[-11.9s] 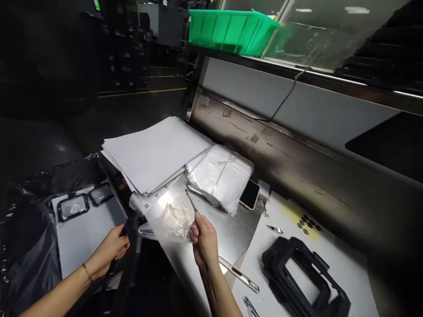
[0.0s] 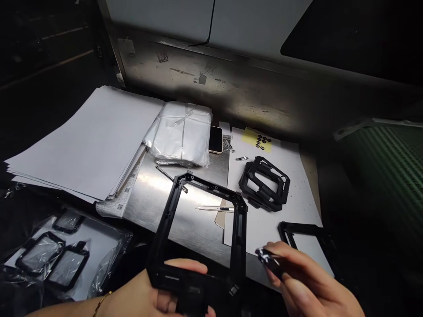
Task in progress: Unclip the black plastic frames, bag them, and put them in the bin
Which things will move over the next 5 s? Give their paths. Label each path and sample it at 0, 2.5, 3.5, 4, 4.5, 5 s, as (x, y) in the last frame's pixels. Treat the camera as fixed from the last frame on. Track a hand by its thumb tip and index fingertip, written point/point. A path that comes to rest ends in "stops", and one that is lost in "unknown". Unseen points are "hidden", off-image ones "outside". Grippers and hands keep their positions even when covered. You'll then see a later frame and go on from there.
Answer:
black plastic frame: (200, 240) (185, 213) (143, 218) (143, 221) (159, 215) (149, 217)
clear plastic bag: hidden hidden hidden (181, 140) (177, 138) (194, 139)
metal nail clipper: hidden (273, 246) (231, 223) stops
left hand: outside/(201, 270) (185, 250)/(185, 227) (131, 203)/(140, 208) (131, 212)/(137, 218) (159, 198)/(159, 204) (153, 200)/(154, 203)

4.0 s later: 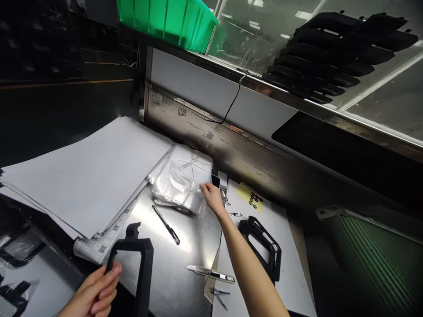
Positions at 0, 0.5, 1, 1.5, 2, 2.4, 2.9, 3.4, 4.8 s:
black plastic frame: (129, 277) (149, 273) (137, 274) (189, 307) outside outside outside outside outside
clear plastic bag: (184, 183) (182, 182) (198, 189) (198, 279) outside (206, 305) outside outside outside
left hand: (120, 262)/(121, 270) (154, 250)/(151, 257) (147, 252)/(146, 254) (191, 284)/(182, 283) (188, 296)/(176, 289) (137, 316)/(142, 314) outside outside outside
right hand: (197, 187)/(197, 187) (194, 208)/(199, 204) (233, 199)/(228, 202) (188, 301)/(192, 312) outside (242, 291)/(230, 286) outside outside outside

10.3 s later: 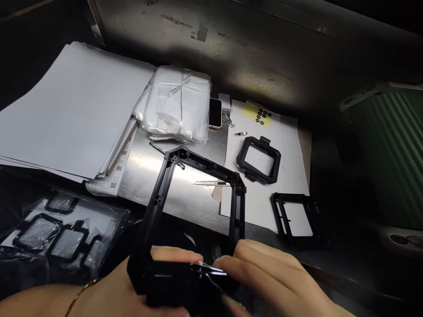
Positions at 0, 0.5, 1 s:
black plastic frame: hidden (192, 226) (202, 214)

